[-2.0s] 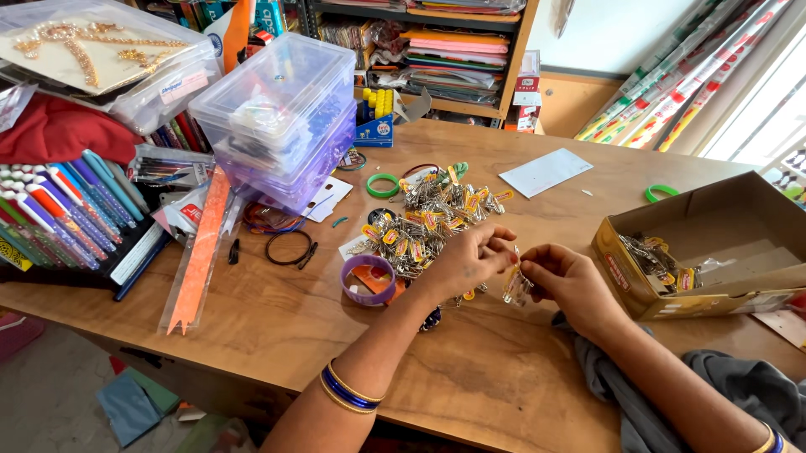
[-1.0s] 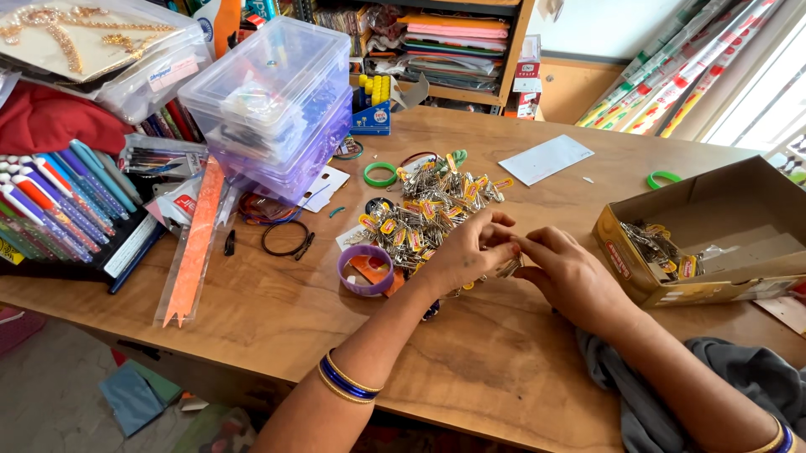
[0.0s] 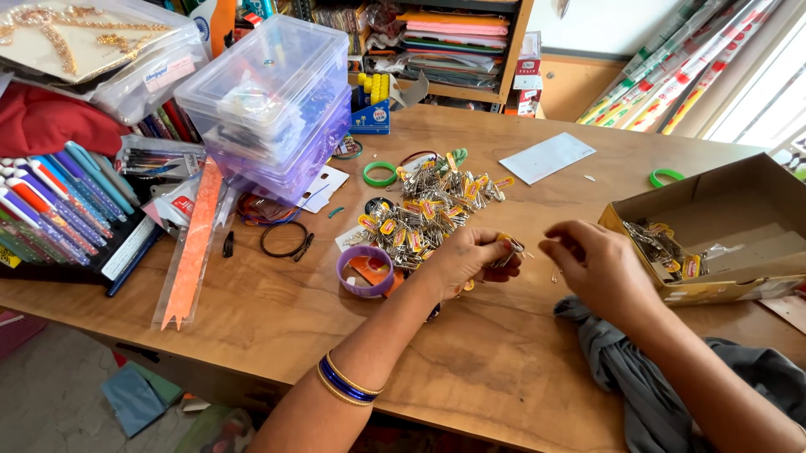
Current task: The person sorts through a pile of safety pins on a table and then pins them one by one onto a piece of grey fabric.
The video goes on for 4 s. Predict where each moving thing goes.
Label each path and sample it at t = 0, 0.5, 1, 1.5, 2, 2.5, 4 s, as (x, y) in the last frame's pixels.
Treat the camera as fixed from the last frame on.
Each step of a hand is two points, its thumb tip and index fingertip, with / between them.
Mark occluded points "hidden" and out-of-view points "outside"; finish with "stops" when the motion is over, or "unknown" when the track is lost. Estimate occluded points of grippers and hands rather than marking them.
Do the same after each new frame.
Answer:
grey fabric: (661, 381) (666, 377) (686, 377) (683, 382) (677, 382) (667, 382) (658, 387)
bunch of safety pins with yellow tag: (506, 254) (505, 254) (508, 265) (526, 275) (509, 270) (510, 265) (507, 259)
left hand: (512, 242)/(520, 253) (509, 245)/(518, 244) (498, 245)/(513, 251) (522, 260)/(529, 287) (513, 255)/(505, 259) (509, 265)/(522, 255) (520, 275)/(514, 244)
right hand: (544, 248)/(548, 236) (552, 281)/(552, 275) (514, 280)/(503, 238) (523, 272)/(530, 252) (515, 275)/(517, 254) (522, 269)/(519, 261) (523, 263)/(517, 263)

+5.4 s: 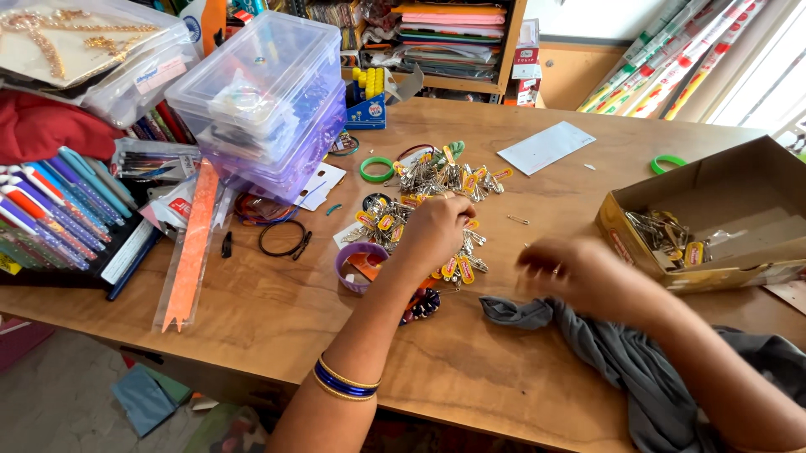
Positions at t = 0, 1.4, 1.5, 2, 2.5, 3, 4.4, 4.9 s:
linked bunch of safety pins with yellow tags: hidden (474, 219) (463, 217) (451, 207) (492, 202) (487, 223) (502, 245) (519, 246)
left hand: (465, 217)/(472, 214) (479, 201)/(479, 201) (453, 187)/(454, 185) (443, 171)/(448, 173) (471, 190)/(478, 187) (469, 196)/(477, 196) (487, 224)/(488, 217) (482, 212)/(485, 215)
right hand: (532, 280)/(524, 264) (540, 232)/(535, 226) (535, 235)/(529, 228) (533, 236)/(525, 232) (513, 262)/(516, 232) (510, 256)/(506, 247) (533, 238)/(519, 237) (537, 233)/(525, 231)

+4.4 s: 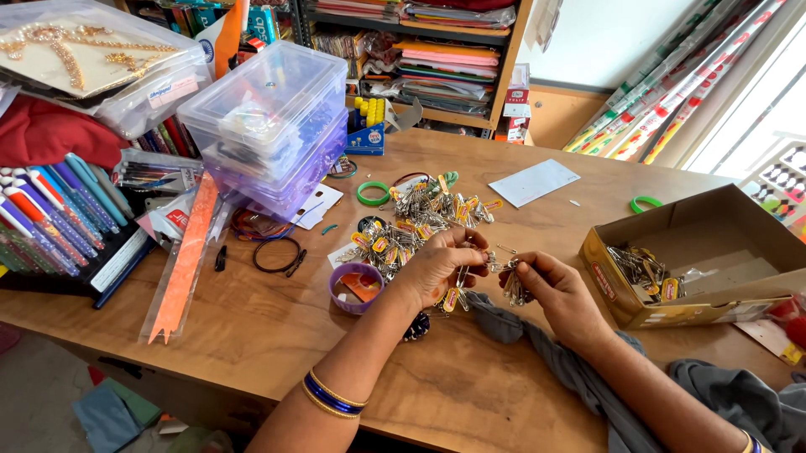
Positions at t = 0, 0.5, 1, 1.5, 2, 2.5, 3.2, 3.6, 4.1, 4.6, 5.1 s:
linked bunch of safety pins with yellow tags: (494, 274) (510, 277) (498, 279) (502, 284) (511, 289) (510, 282) (501, 280) (509, 282) (511, 281) (506, 283) (510, 274)
left hand: (481, 254)/(482, 247) (476, 242)/(479, 245) (489, 254)/(496, 259) (502, 266)/(501, 258) (500, 270)/(497, 268) (511, 282)/(503, 272) (505, 270)/(498, 266) (509, 276)/(505, 270) (512, 277)/(506, 266) (506, 269)/(507, 276) (507, 280)/(513, 262)
right hand: (523, 269)/(509, 268) (527, 265)/(516, 262) (521, 275)/(514, 262) (513, 279)/(509, 268) (522, 271)/(515, 256) (538, 260)/(529, 255) (532, 265)/(521, 259) (532, 265)/(525, 251) (546, 257)/(535, 256) (536, 265)/(526, 260) (538, 268)/(527, 260)

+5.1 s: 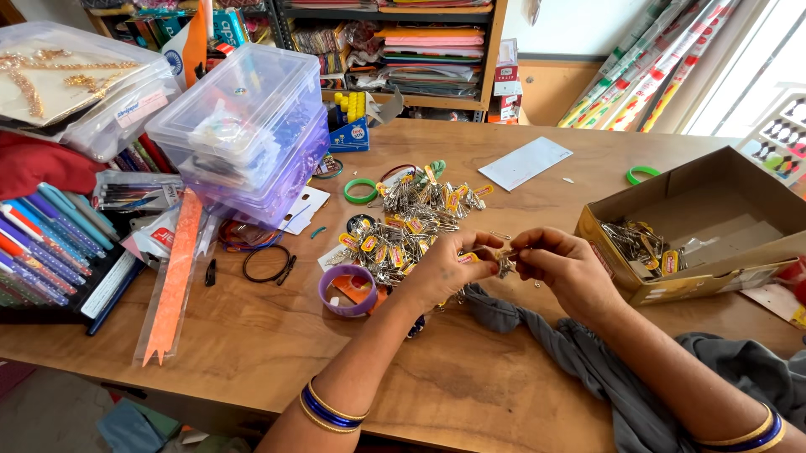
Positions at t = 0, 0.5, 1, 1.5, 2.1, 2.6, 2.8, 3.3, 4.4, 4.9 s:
left hand: (496, 269)/(502, 249) (493, 255)/(498, 249) (482, 248)/(492, 247) (472, 241)/(482, 239) (484, 248)/(490, 250) (481, 238)/(484, 236) (482, 243)/(487, 240) (484, 256)/(497, 250) (483, 253)/(486, 247) (489, 258)/(495, 253)
right hand: (528, 252)/(517, 245) (513, 259)/(505, 241) (510, 273)/(503, 258) (514, 267)/(509, 256) (514, 257)/(504, 247) (516, 257)/(509, 241) (520, 251)/(511, 248) (524, 248)/(514, 248) (511, 263)/(508, 258) (514, 268)/(504, 254)

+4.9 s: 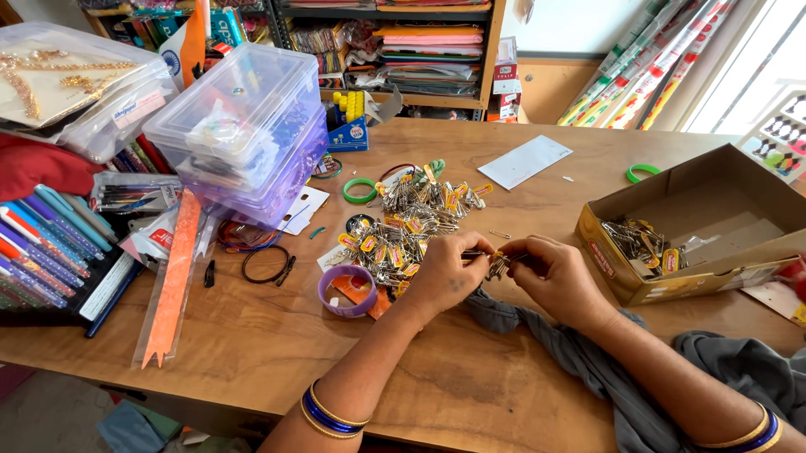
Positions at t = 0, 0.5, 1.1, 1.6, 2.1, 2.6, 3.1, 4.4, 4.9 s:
linked bunch of safety pins with yellow tags: (496, 264) (499, 267) (500, 267) (502, 268) (504, 268) (502, 278) hidden (506, 285) (510, 288)
left hand: (487, 257)/(493, 252) (489, 259)/(495, 257) (491, 260)/(491, 254) (496, 267)/(494, 256) (515, 273)/(516, 255) (511, 291)/(504, 271) (500, 282)/(496, 262) (493, 273)/(495, 262) (502, 270)/(498, 266)
right hand: (512, 266)/(503, 252) (519, 261)/(511, 251) (512, 264)/(509, 251) (504, 275)/(501, 257) (509, 261)/(507, 253) (510, 284)/(496, 269) (510, 272)/(503, 258) (511, 271)/(507, 264) (515, 268)/(512, 258)

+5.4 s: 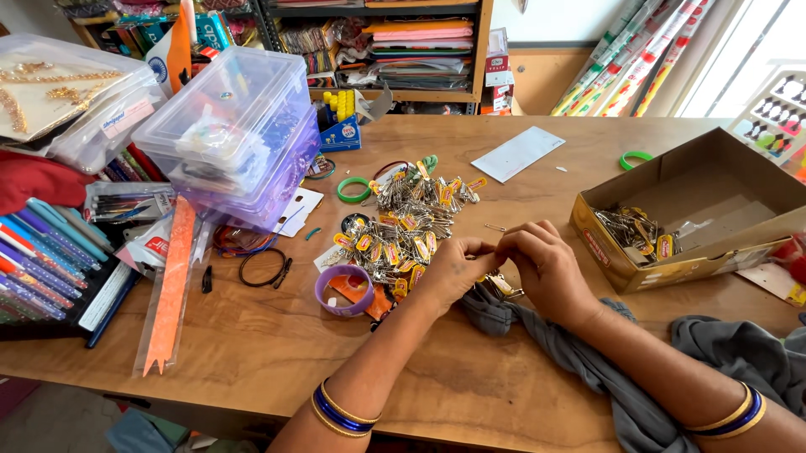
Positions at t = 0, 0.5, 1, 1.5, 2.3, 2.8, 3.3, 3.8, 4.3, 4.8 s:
left hand: (503, 256)/(504, 258) (497, 267)/(489, 262) (494, 263)/(488, 259) (494, 262)/(481, 258) (489, 259)/(492, 257) (490, 267)/(490, 259) (494, 272)/(489, 262) (494, 275)/(491, 265) (490, 270)/(487, 264) (495, 275)/(490, 260)
right hand: (510, 253)/(504, 251) (502, 277)/(486, 252) (501, 277)/(486, 251) (502, 274)/(492, 254) (502, 261)/(506, 253) (505, 275)/(495, 265) (514, 276)/(496, 264) (515, 276)/(496, 263) (497, 275)/(499, 264) (505, 264)/(506, 262)

